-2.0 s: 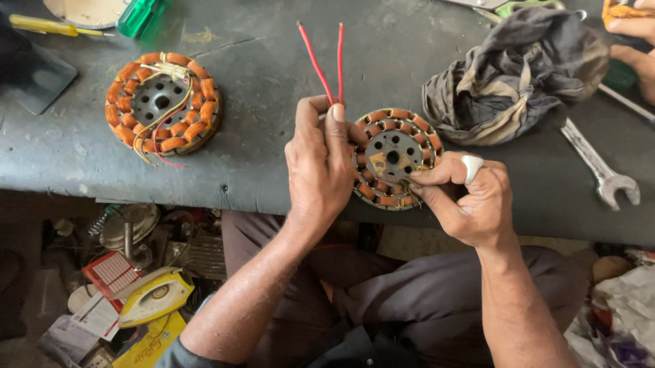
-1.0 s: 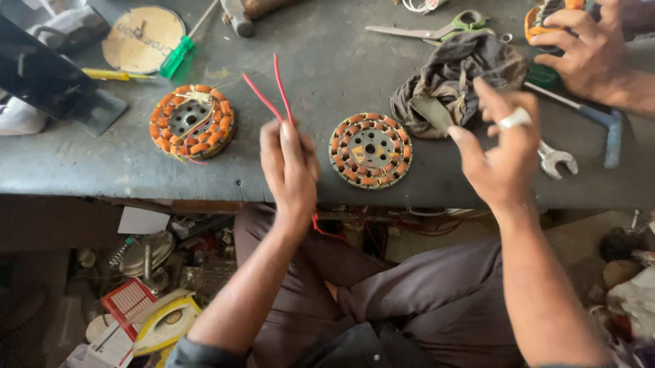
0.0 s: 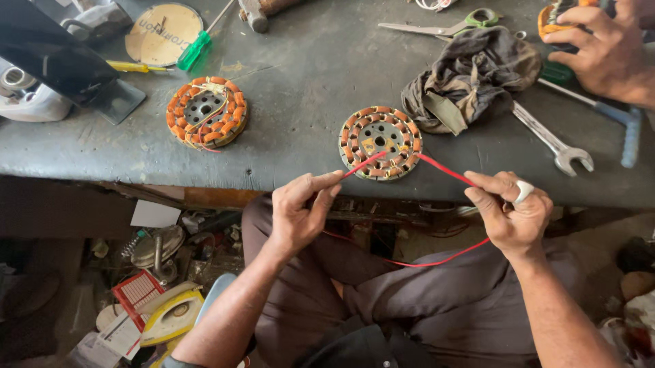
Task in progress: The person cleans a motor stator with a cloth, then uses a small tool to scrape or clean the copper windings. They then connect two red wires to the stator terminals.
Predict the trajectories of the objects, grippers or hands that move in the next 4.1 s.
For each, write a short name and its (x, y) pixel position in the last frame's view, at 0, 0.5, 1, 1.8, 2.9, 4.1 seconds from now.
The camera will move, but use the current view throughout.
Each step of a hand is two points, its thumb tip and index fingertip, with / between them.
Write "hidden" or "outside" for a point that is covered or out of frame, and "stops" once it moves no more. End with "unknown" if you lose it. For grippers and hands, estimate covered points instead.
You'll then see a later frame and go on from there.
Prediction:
red test lead wires: (450, 173) (431, 166) (428, 167) (431, 165) (433, 157) (432, 158)
left hand: (337, 183)/(339, 173) (347, 185)/(349, 170) (346, 188)/(349, 174) (345, 187)/(349, 175) (345, 173)/(348, 162) (345, 173)/(348, 162)
right hand: (468, 187)/(473, 174) (452, 181)/(455, 168) (450, 181)/(453, 171) (454, 179)/(455, 169) (453, 172)/(456, 160) (452, 174)/(455, 162)

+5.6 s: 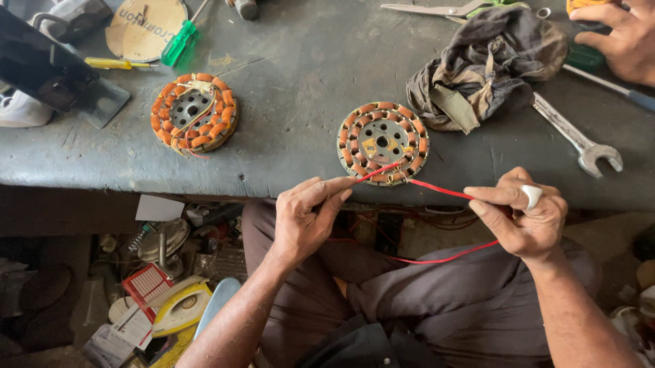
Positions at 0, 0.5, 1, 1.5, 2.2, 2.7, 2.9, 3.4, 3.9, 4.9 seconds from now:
red test lead wires: (446, 191) (443, 192) (442, 192) (441, 193) (441, 191) (449, 194) (377, 226) (294, 171) (295, 149) (294, 144)
olive sandpaper piece: (455, 108) (455, 108) (455, 108) (455, 108) (455, 108) (455, 108) (455, 108) (414, 131) (375, 152) (376, 160)
left hand: (347, 190)/(352, 177) (344, 192)/(346, 181) (332, 194)/(336, 187) (315, 190)/(318, 184) (318, 196)/(322, 187) (319, 212)/(318, 184) (381, 253)/(390, 234) (284, 160)/(293, 152) (297, 157)/(306, 151) (299, 154)/(308, 150)
right hand: (474, 198)/(473, 191) (472, 201)/(471, 190) (473, 200)/(474, 191) (472, 200)/(471, 191) (470, 198)/(469, 189) (474, 208)/(471, 194) (404, 264)/(415, 250) (449, 109)/(459, 93) (378, 156)/(373, 148) (374, 164)/(378, 160)

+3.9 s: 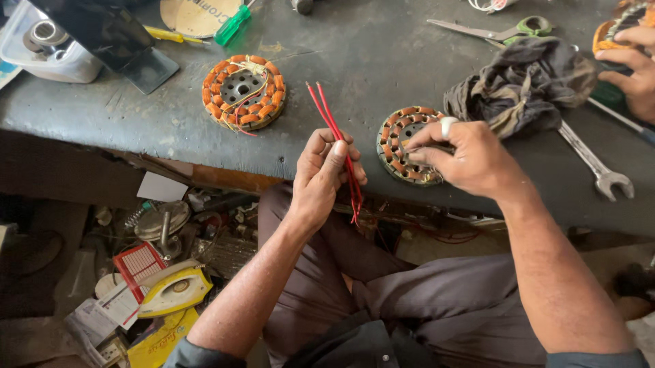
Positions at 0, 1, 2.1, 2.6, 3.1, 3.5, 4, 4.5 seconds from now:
red test lead wires: (339, 138) (339, 133) (376, 180) (497, 185) (477, 194) stops
olive sandpaper piece: (411, 151) (409, 160) (463, 125) stops
left hand: (340, 144)/(347, 141) (343, 143)/(350, 141) (380, 195)/(383, 191) (364, 190)/(368, 176) (359, 183)/(364, 174) stops
right hand: (416, 154)/(412, 147) (408, 162)/(414, 159) (468, 166)/(484, 162) (510, 205)/(510, 194) (503, 203)/(503, 195) (502, 206)/(503, 196) stops

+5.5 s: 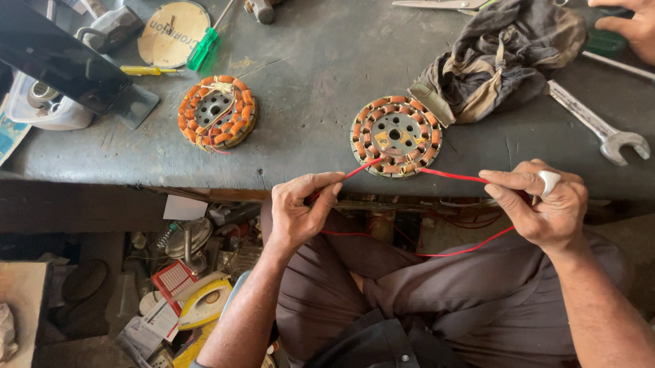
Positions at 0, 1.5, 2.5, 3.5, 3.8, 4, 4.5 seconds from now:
red test lead wires: (456, 176) (380, 216) (300, 106) (315, 112) stops
dark grey cloth rag: (504, 58) (504, 58) (515, 18) (502, 31) stops
left hand: (336, 184)/(339, 174) (379, 236)/(392, 220) (303, 114)/(318, 116) (356, 116)/(323, 108) stops
right hand: (492, 183)/(490, 172) (399, 238)/(401, 223) (435, 83)/(437, 72) (425, 92)/(417, 87) (416, 108)/(415, 103) stops

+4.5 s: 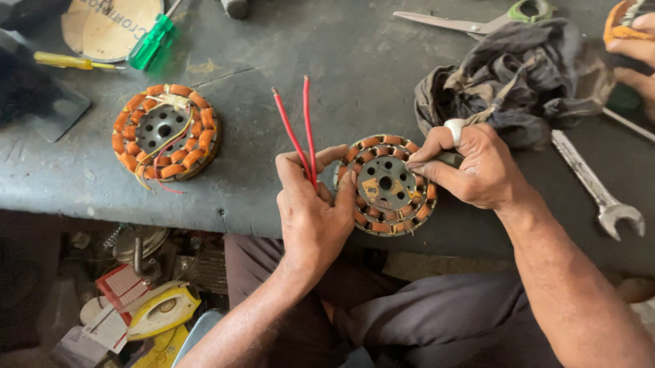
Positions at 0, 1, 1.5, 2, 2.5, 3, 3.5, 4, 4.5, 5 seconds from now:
red test lead wires: (309, 166) (308, 170) (311, 189) (447, 324) (473, 189) (466, 175) stops
small metal scraper blade: (430, 160) (430, 133) (426, 115) stops
left hand: (351, 173)/(320, 162) (349, 173)/(320, 162) (308, 201)/(318, 197) (374, 283)/(384, 267) (330, 234)/(337, 223) (342, 227)/(345, 217) (342, 227)/(347, 215) (343, 234)/(348, 224) stops
right hand: (419, 168)/(416, 163) (439, 133)/(441, 130) (446, 157)/(452, 158) (500, 282)/(497, 263) (500, 187)/(497, 177) (495, 180)/(494, 170) (492, 179)/(491, 169) (490, 180)/(491, 175) (489, 178)/(489, 173) (493, 179)/(494, 169)

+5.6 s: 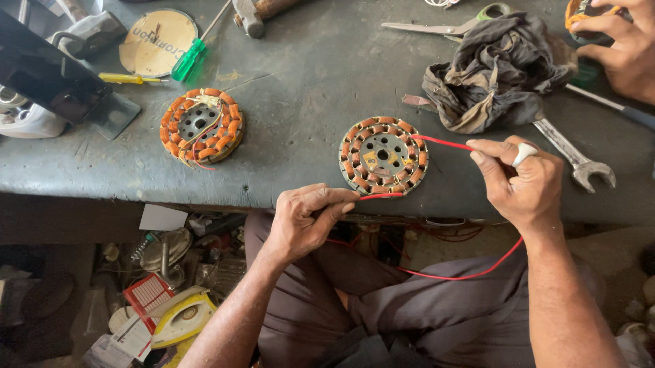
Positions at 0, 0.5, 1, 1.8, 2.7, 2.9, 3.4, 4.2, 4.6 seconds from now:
left hand: (349, 205)/(352, 195) (350, 190)/(354, 179) (362, 188)/(365, 176) (355, 191)/(355, 184) stops

